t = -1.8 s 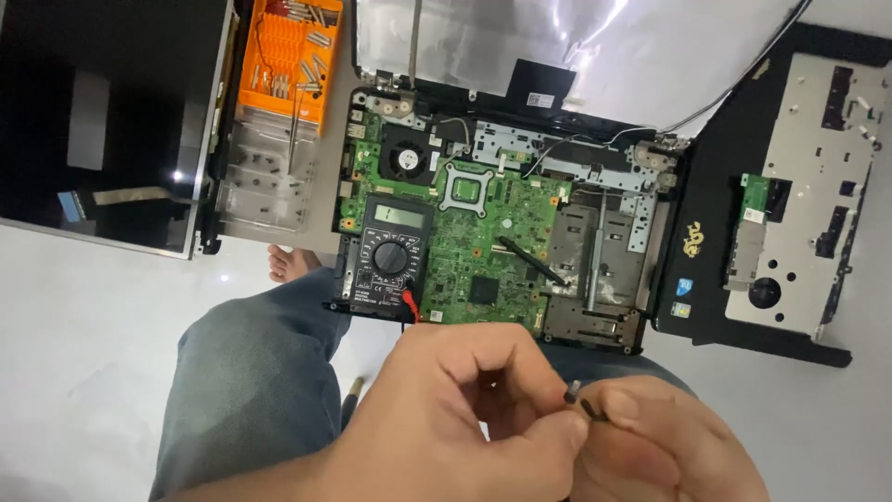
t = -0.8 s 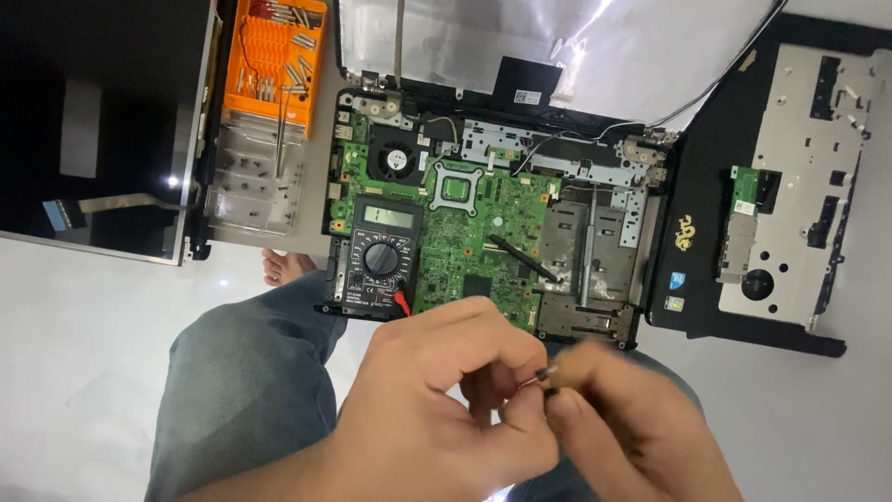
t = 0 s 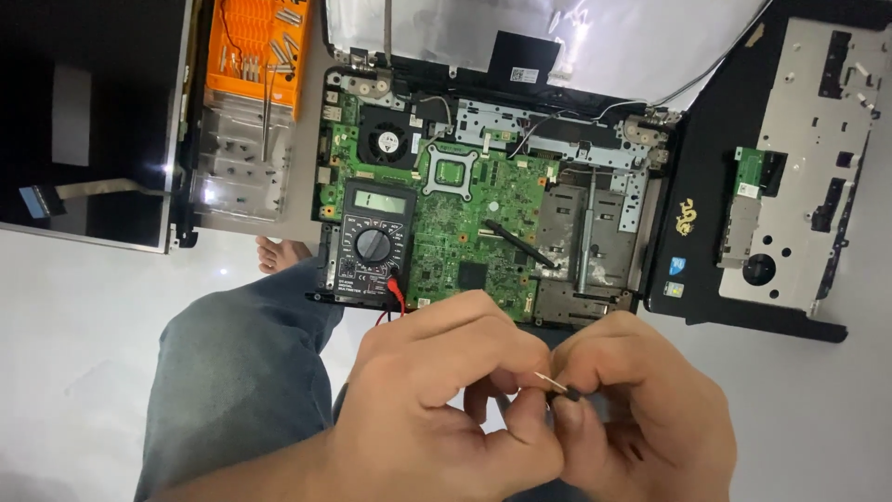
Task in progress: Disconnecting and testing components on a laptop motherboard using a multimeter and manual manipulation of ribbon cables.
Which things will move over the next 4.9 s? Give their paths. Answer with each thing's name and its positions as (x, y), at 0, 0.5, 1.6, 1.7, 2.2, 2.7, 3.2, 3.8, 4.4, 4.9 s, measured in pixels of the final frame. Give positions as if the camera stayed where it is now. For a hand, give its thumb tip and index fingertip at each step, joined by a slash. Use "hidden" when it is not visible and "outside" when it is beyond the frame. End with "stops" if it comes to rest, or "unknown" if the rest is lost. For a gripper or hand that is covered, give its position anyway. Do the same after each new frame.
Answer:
black plastic probe handle: (519, 244) (519, 244) (519, 244) (519, 244) (519, 244) (519, 244) (519, 244) (543, 236) hidden hidden
black test lead with metal tip: (567, 392) (548, 384) (583, 369) (582, 364) (549, 322) (537, 285) (553, 260) (541, 247) stops
left hand: (533, 406)/(540, 391) (532, 398)/(530, 376) (521, 397)/(547, 340) (538, 380)/(558, 332) (536, 327)/(529, 323) (509, 272)/(510, 273) (466, 234)/(463, 222) (484, 242)/(480, 246) (521, 236)/(530, 234) (524, 236)/(532, 234)
right hand: (554, 405)/(565, 395) (548, 382)/(563, 375) (590, 366)/(592, 358) (588, 361)/(583, 353) (554, 328)/(552, 316) (553, 294)/(549, 294) (557, 265)/(558, 255) (552, 256)/(542, 256) stops

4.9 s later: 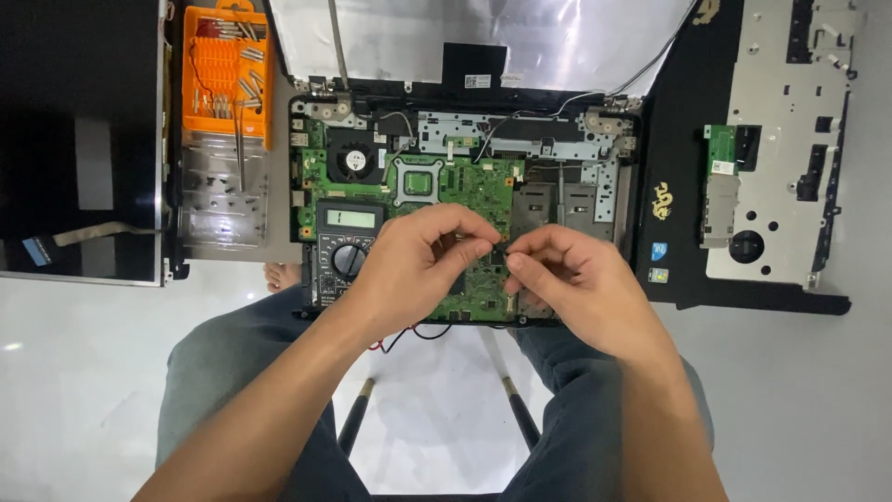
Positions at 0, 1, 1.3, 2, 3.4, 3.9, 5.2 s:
black test lead with metal tip: (503, 250) (508, 255) (504, 261) (498, 266) (496, 259) (499, 254) (545, 248)
left hand: (482, 245)/(490, 242) (498, 244)/(501, 239) (495, 251)/(499, 246) (491, 252)/(490, 267) (491, 239)/(482, 265) (490, 239)/(482, 264) (458, 233)/(468, 230)
right hand: (516, 265)/(510, 266) (514, 266)/(514, 266) (512, 275)/(517, 271) (508, 278)/(513, 271) (502, 268)/(501, 261) (506, 264)/(513, 272) (563, 254)/(551, 286)

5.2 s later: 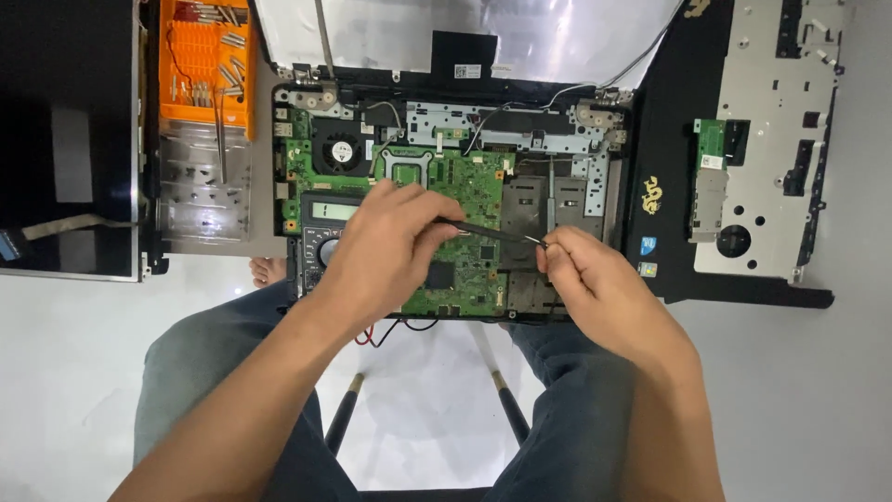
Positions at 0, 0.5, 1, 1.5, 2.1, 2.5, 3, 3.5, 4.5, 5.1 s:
black plastic probe handle: (488, 231) (433, 187) (454, 205) (455, 208) (450, 212) (451, 205) (458, 219) (461, 228) (455, 227) (434, 191)
black test lead with metal tip: (538, 243) (514, 240) (510, 239) (505, 240) (499, 246) (516, 236) (511, 240) (505, 250) (507, 246) (487, 244)
left hand: (449, 227)/(460, 224) (451, 193)/(461, 195) (479, 225)/(482, 207) (479, 227)/(481, 219) (476, 222)/(473, 227) (454, 221)/(457, 210) (407, 209)/(445, 202) (421, 213)/(461, 212) (431, 220)/(459, 219) (447, 204)/(456, 203)
right hand: (557, 249)/(544, 281) (533, 247)/(520, 287) (517, 240)/(510, 277) (511, 242)/(504, 264) (503, 246)/(502, 273) (524, 242)/(513, 262) (520, 250)/(508, 263) (513, 255)/(518, 286) (516, 252)/(522, 284) (496, 242)/(496, 278)

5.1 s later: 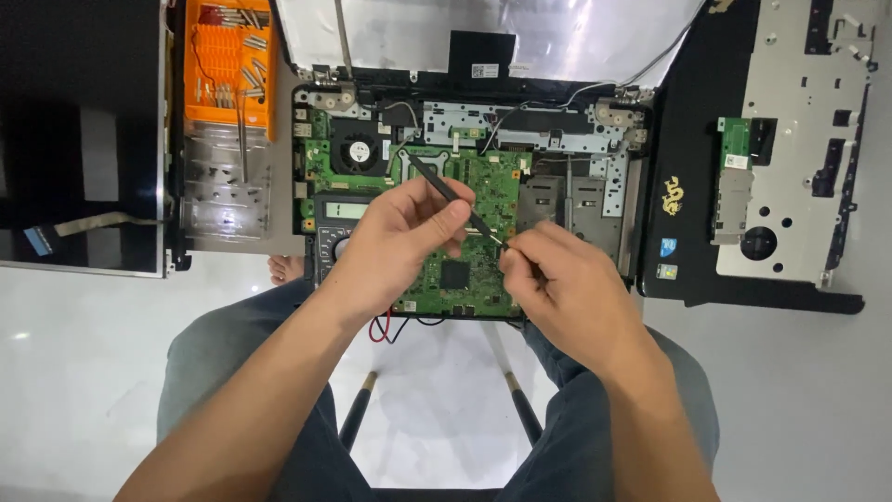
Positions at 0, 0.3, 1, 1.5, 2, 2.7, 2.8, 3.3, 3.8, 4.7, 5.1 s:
black plastic probe handle: (449, 192) (455, 202) (456, 211) (452, 216) (449, 210) (466, 198) (455, 188) (478, 209) (474, 207) (465, 198) (469, 199)
black test lead with metal tip: (502, 245) (503, 247) (509, 244) (512, 241) (507, 243) (533, 229) (532, 227) (498, 251) stops
left hand: (462, 205)/(470, 204) (474, 212)/(475, 208) (480, 217)/(476, 214) (474, 220)/(472, 225) (469, 213)/(471, 222) (453, 202)/(460, 193) (442, 196)/(452, 188) (492, 228)/(494, 249) (490, 223)/(484, 251) (483, 211)/(473, 241) (481, 210)/(464, 230)
right hand: (511, 244)/(511, 280) (513, 246)/(513, 280) (520, 241)/(511, 270) (520, 239)/(512, 267) (513, 243)/(507, 272) (541, 229)/(526, 260) (540, 231)/(526, 262) (500, 253)/(492, 274) (504, 263)/(499, 263) (500, 259)/(504, 264) (505, 265)/(505, 270)

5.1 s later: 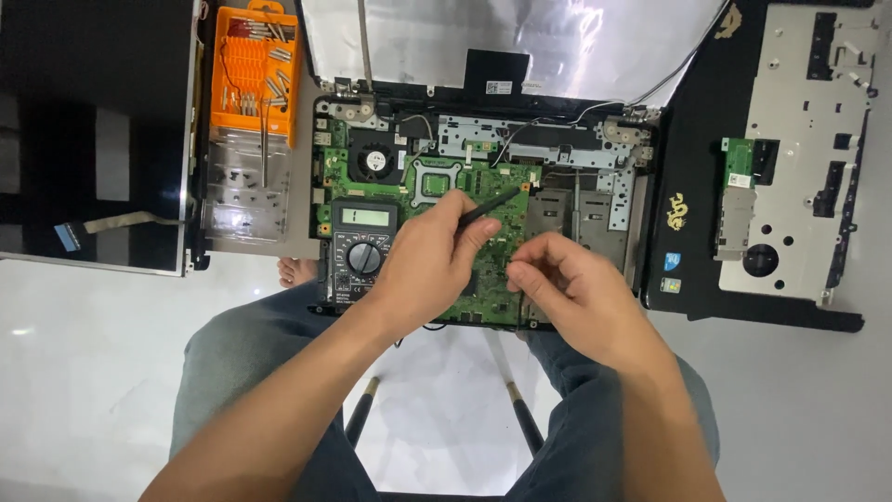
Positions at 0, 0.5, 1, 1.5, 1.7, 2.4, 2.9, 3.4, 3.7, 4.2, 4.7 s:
black plastic probe handle: (482, 209) (489, 203) (484, 176) (440, 166) (483, 209) (460, 207) (463, 211) (462, 213) (459, 209) (435, 183) (403, 170)
black test lead with metal tip: (509, 262) (515, 261) (523, 251) (553, 243) (544, 245) (530, 232) (526, 236) (522, 236) (524, 232) (551, 300) (479, 336)
left hand: (494, 220)/(477, 238) (495, 206)/(470, 213) (489, 199)/(479, 203) (446, 180)/(447, 196) (473, 223)/(452, 228) (488, 212)/(500, 206) (486, 211)/(500, 205) (485, 213)/(500, 207) (493, 221)/(499, 210) (471, 195)/(471, 192) (400, 178)/(415, 181)
right hand: (515, 273)/(514, 278) (527, 260)/(516, 281) (534, 249)/(521, 274) (564, 241)/(547, 268) (555, 243)/(541, 268) (541, 236)/(533, 251) (538, 234)/(531, 246) (528, 240)/(526, 247) (531, 240)/(529, 244) (557, 220)/(550, 239) (460, 250)/(442, 235)

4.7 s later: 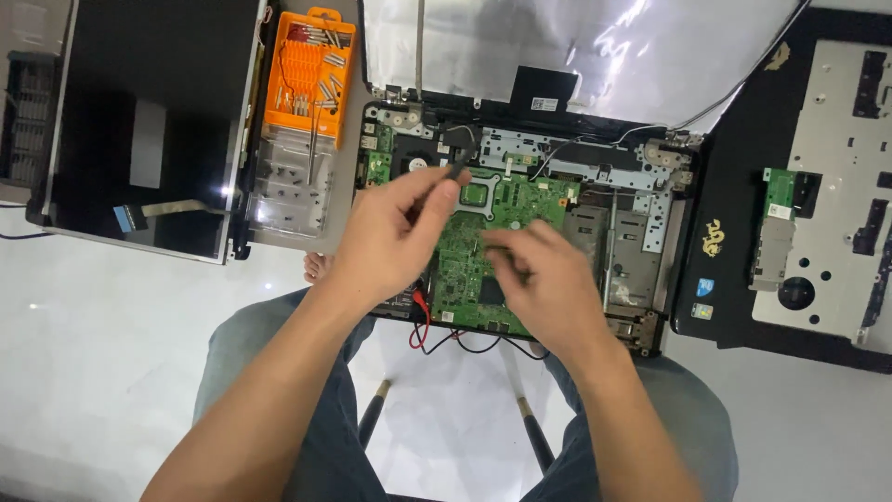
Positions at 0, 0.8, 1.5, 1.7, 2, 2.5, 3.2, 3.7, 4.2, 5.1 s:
black plastic probe handle: (452, 176) (487, 229) (503, 226) (505, 224) (508, 228) (491, 194) (484, 201) (489, 208) (455, 193) (474, 169)
black test lead with metal tip: (509, 343) (534, 232) (567, 210) (572, 208) (570, 211) (558, 208) (560, 210) (555, 218) (550, 213) (528, 230)
left hand: (449, 184)/(460, 187) (474, 227)/(498, 226) (488, 221)/(509, 239) (487, 219)/(510, 248) (498, 231)/(515, 237) (497, 196)/(498, 189) (492, 204)/(494, 201) (500, 208)/(501, 209) (472, 183)/(471, 192) (465, 166)/(469, 167)
right hand: (496, 258)/(480, 241) (539, 229)/(529, 233) (557, 211)/(546, 218) (561, 211)/(551, 219) (557, 211)/(547, 218) (540, 219)/(542, 216) (547, 218)/(548, 215) (541, 226)/(545, 220) (542, 224)/(538, 227) (532, 240)/(525, 237)

